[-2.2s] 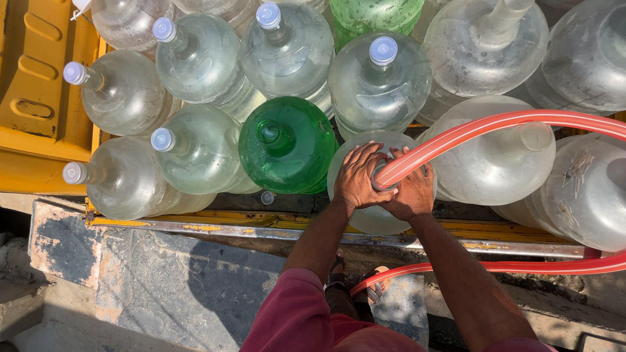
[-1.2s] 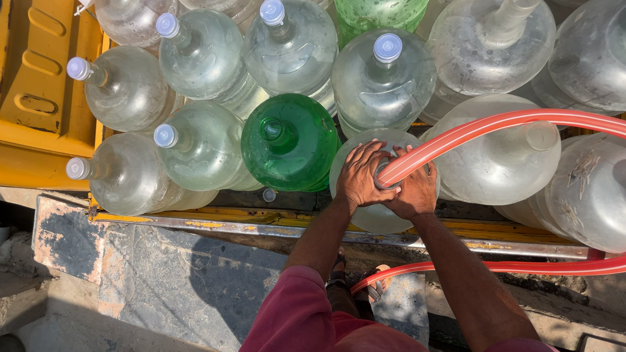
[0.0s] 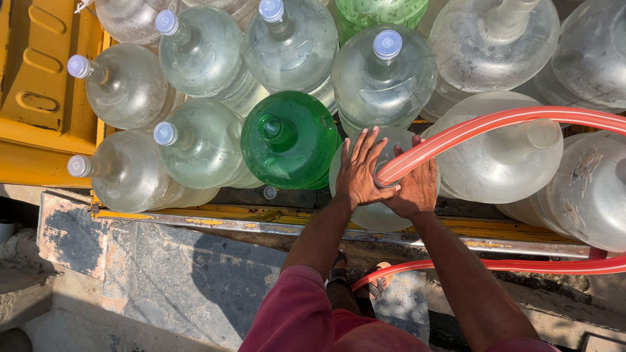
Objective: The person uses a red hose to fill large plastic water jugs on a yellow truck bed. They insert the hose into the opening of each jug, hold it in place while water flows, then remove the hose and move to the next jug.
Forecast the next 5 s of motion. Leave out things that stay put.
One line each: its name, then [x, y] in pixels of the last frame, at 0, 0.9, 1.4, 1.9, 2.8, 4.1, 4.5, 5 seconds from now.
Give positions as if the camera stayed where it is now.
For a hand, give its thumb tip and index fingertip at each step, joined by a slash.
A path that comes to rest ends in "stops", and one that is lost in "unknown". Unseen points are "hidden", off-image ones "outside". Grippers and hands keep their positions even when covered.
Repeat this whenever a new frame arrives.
red hose with white stripes: [512, 116] [510, 116] [507, 117] [506, 117] [499, 119] [496, 119] [500, 118] [503, 119]

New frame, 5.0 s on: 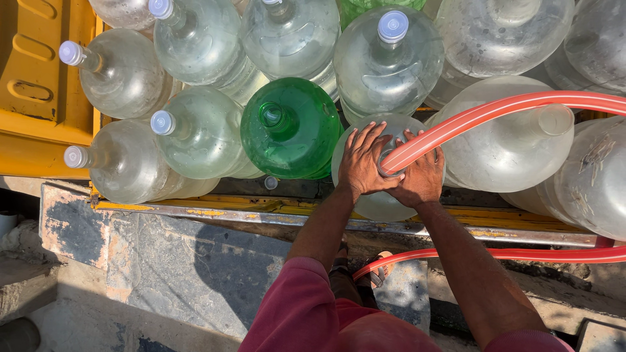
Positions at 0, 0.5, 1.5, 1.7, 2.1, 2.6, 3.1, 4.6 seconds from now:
red hose with white stripes: [515, 103] [527, 101] [534, 102] [533, 101] [526, 101] [522, 100] [520, 98] [530, 91]

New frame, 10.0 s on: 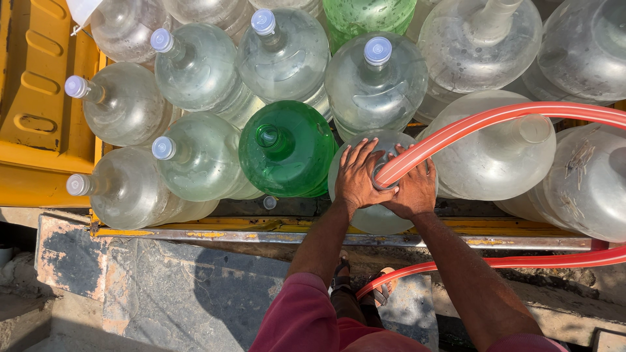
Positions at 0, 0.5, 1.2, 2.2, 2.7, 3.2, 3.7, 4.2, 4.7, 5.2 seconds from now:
red hose with white stripes: [507, 112] [508, 112] [507, 114] [507, 114] [508, 115] [513, 115] [514, 114] [511, 116] [493, 110] [463, 135]
left hand: [396, 191]/[380, 152] [396, 191]/[380, 151] [396, 191]/[380, 152] [396, 192]/[381, 152] [397, 192]/[381, 153] [398, 190]/[383, 152] [399, 184]/[384, 152] [397, 186]/[386, 152] [405, 177]/[392, 145] [408, 186]/[390, 165]
right hand: [373, 193]/[392, 153] [375, 193]/[391, 153] [373, 193]/[391, 154] [374, 194]/[393, 155] [374, 193]/[392, 155] [375, 194]/[393, 155] [379, 187]/[393, 156] [379, 186]/[392, 157] [397, 188]/[396, 151] [415, 156]/[408, 147]

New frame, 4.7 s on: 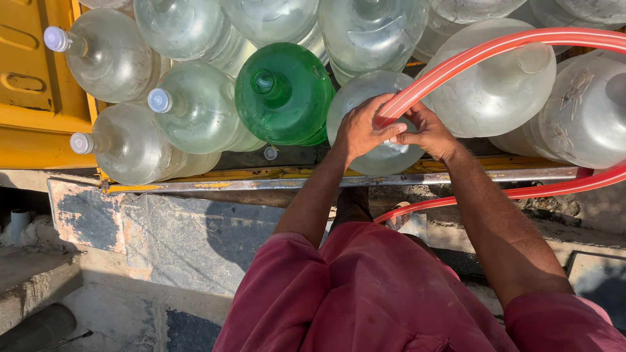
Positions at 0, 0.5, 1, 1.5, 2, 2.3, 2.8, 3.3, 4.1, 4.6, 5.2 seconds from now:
red hose with white stripes: [499, 45] [452, 97] [486, 53] [522, 58] [614, 77] [555, 57] [526, 40] [541, 37] [554, 111] [560, 306] [581, 317]
left hand: [400, 128]/[387, 94] [404, 136]/[386, 114] [405, 129]/[382, 112] [402, 133]/[379, 119] [405, 138]/[383, 124] [393, 132]/[373, 117] [388, 124]/[368, 117] [393, 131]/[378, 108] [386, 133]/[387, 103] [371, 153]/[378, 130] [364, 151]/[383, 128]
right hand: [393, 140]/[392, 99] [411, 104]/[404, 94] [404, 105]/[401, 92] [405, 111]/[402, 105] [550, 158]/[555, 151] [420, 120]/[420, 108] [395, 99]/[398, 92] [544, 69]/[545, 48] [569, 132]/[589, 110] [529, 288]/[556, 251] [534, 298]/[562, 264]

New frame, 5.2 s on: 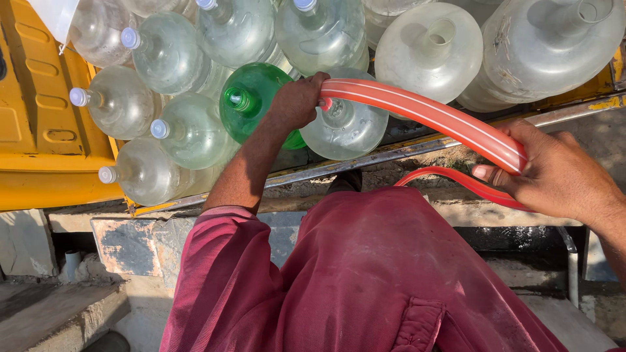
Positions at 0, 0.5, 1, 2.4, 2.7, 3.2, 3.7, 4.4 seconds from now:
red hose with white stripes: [445, 118] outside outside outside outside outside stops
pale blue jug cap: hidden hidden hidden hidden hidden hidden outside [322, 85]
right hand: [477, 178]/[501, 145] [431, 69]/[449, 40] outside [354, 50]/[352, 48] [353, 60]/[353, 58] [357, 75]/[357, 63] [355, 84]/[355, 67] [378, 159]/[377, 140]

